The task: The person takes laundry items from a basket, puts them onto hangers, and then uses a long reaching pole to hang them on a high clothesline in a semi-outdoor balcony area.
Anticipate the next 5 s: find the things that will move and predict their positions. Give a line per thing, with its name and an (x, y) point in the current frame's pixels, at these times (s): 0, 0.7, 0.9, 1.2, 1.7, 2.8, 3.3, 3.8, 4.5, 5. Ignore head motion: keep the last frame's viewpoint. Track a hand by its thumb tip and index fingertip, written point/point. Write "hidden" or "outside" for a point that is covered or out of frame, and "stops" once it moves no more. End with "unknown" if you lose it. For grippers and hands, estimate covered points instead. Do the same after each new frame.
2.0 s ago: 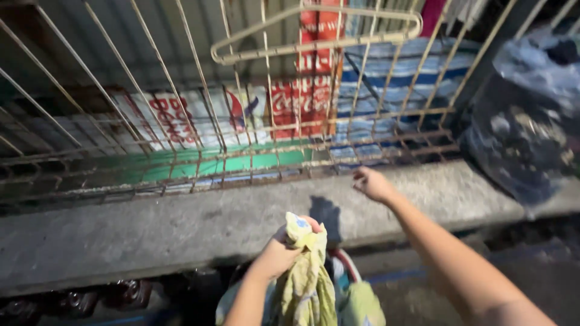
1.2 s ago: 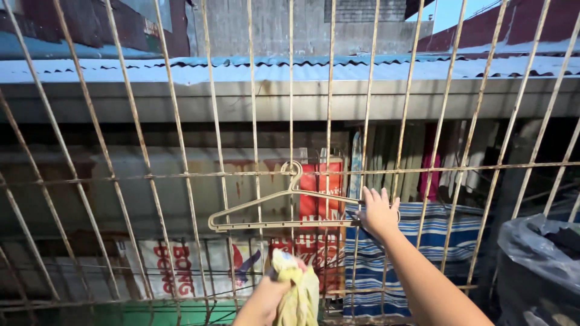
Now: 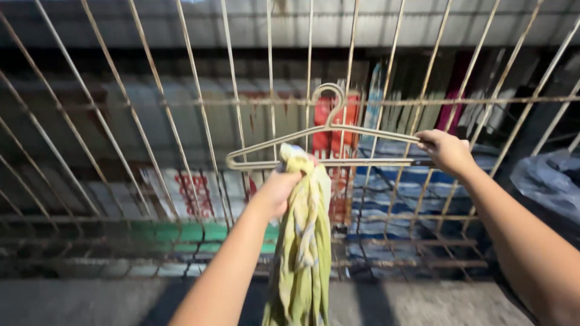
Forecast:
beige plastic hanger: (333, 142) outside outside outside outside outside outside outside outside outside
yellow-green sheet with blue print: (301, 240) outside outside outside outside outside (349, 317) outside outside outside
left hand: (306, 175)/(313, 163) (300, 284)/(312, 278) outside outside outside outside outside outside/(248, 316) outside/(252, 299) outside/(246, 297)
right hand: (418, 146)/(419, 137) outside outside outside outside (269, 310)/outside (470, 182)/(447, 190) outside outside/(284, 299) outside

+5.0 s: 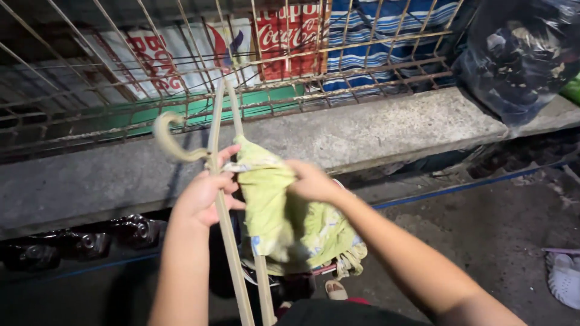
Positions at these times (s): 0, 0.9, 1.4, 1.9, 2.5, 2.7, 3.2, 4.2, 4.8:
beige plastic hanger: (228, 186) (446, 138) outside outside outside outside outside outside outside
yellow-green sheet with blue print: (290, 213) (392, 183) (556, 168) outside outside outside outside outside outside
left hand: (234, 186)/(240, 148) (446, 114)/(441, 98) outside unknown
right hand: (285, 186)/(275, 171) (475, 180)/(464, 163) outside outside outside outside outside outside outside

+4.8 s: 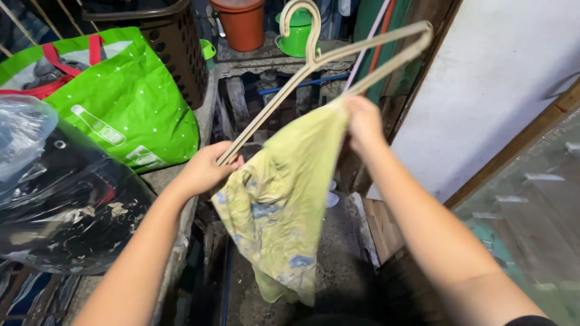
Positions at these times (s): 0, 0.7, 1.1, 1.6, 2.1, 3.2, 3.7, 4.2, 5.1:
beige plastic hanger: (319, 91) (290, 94) (303, 92) (301, 105) (287, 27) (276, 32) (296, 83) (298, 52) (275, 67)
yellow-green sheet with blue print: (285, 204) (275, 203) (266, 206) (257, 215) (273, 161) (270, 149) (269, 195) (266, 189) (273, 169)
left hand: (237, 167)/(239, 162) (246, 173)/(250, 162) (242, 162)/(250, 152) (224, 159)/(220, 158) (205, 105)/(198, 102) (180, 119)/(173, 114) (230, 146)/(238, 132) (252, 123)/(253, 112) (202, 150)/(196, 145)
right hand: (346, 100)/(337, 100) (285, 128)/(280, 130) (295, 124)/(288, 127) (302, 131)/(297, 136) (311, 77)/(299, 84) (389, 25)/(376, 26) (284, 135)/(280, 134) (266, 122)/(261, 128) (359, 51)/(348, 57)

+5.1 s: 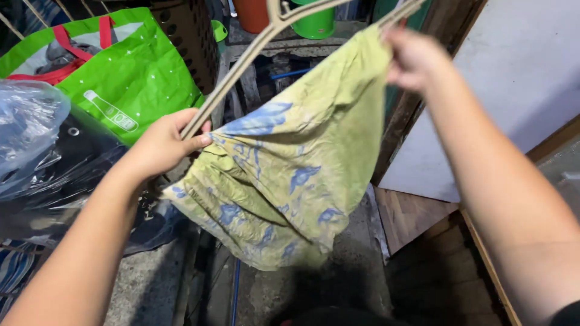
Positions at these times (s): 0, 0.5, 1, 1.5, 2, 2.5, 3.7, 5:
beige plastic hanger: (290, 54) (288, 45) (279, 66) (370, 61) (395, 33) (418, 14) (424, 20) (411, 37)
yellow-green sheet with blue print: (285, 163) (285, 161) (283, 187) (342, 160) (365, 139) (367, 137) (381, 157) (350, 169)
left hand: (212, 143)/(206, 138) (194, 138)/(198, 127) (238, 146)/(239, 132) (311, 113)/(309, 105) (360, 133)/(346, 117) (305, 153)/(272, 151) (298, 169)/(302, 160) (295, 152)/(284, 137)
right hand: (381, 36)/(368, 43) (413, 6)/(408, 10) (326, 76)/(317, 84) (365, 42)/(362, 39) (408, 41)/(412, 39) outside/(496, 1) (491, 20)/(497, 20) (442, 37)/(443, 49)

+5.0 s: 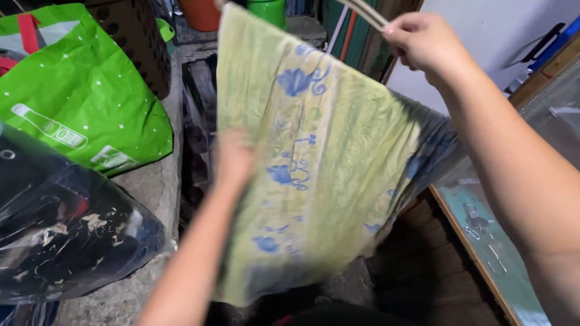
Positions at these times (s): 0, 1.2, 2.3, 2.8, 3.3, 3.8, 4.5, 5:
beige plastic hanger: (358, 27) (335, 31) (329, 71) (325, 80) (323, 75) (309, 63) (287, 65) (299, 63)
yellow-green sheet with blue print: (313, 158) (316, 142) (298, 167) (307, 166) (312, 164) (291, 165) (276, 169) (283, 165)
left hand: (257, 147)/(244, 132) (261, 141)/(243, 131) (144, 85)/(120, 81) (268, 106)/(266, 90) (253, 108)/(243, 100) (248, 114)/(233, 108) (222, 123)/(201, 116) (219, 115)/(213, 105)
right hand: (385, 27)/(387, 38) (387, 28)/(388, 27) (390, 71)/(388, 67) (386, 82)/(384, 79) (381, 72)/(379, 64) (334, 104)/(337, 99) (388, 97)/(393, 92) (337, 102)/(325, 89)

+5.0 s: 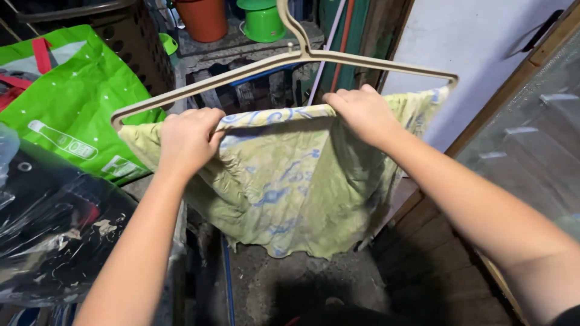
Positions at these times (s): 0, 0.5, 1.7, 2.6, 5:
beige plastic hanger: (301, 77) (312, 78) (306, 104) (316, 75) hidden
yellow-green sheet with blue print: (290, 177) (287, 174) (304, 180) (315, 168) (295, 108)
left hand: (226, 131)/(219, 122) (235, 133)/(229, 127) (278, 138)/(288, 137) (362, 81)/(353, 84) (199, 151)/(196, 147)
right hand: (341, 112)/(328, 100) (337, 111)/(346, 104) (307, 133)/(289, 131) (352, 124)/(358, 106) unknown

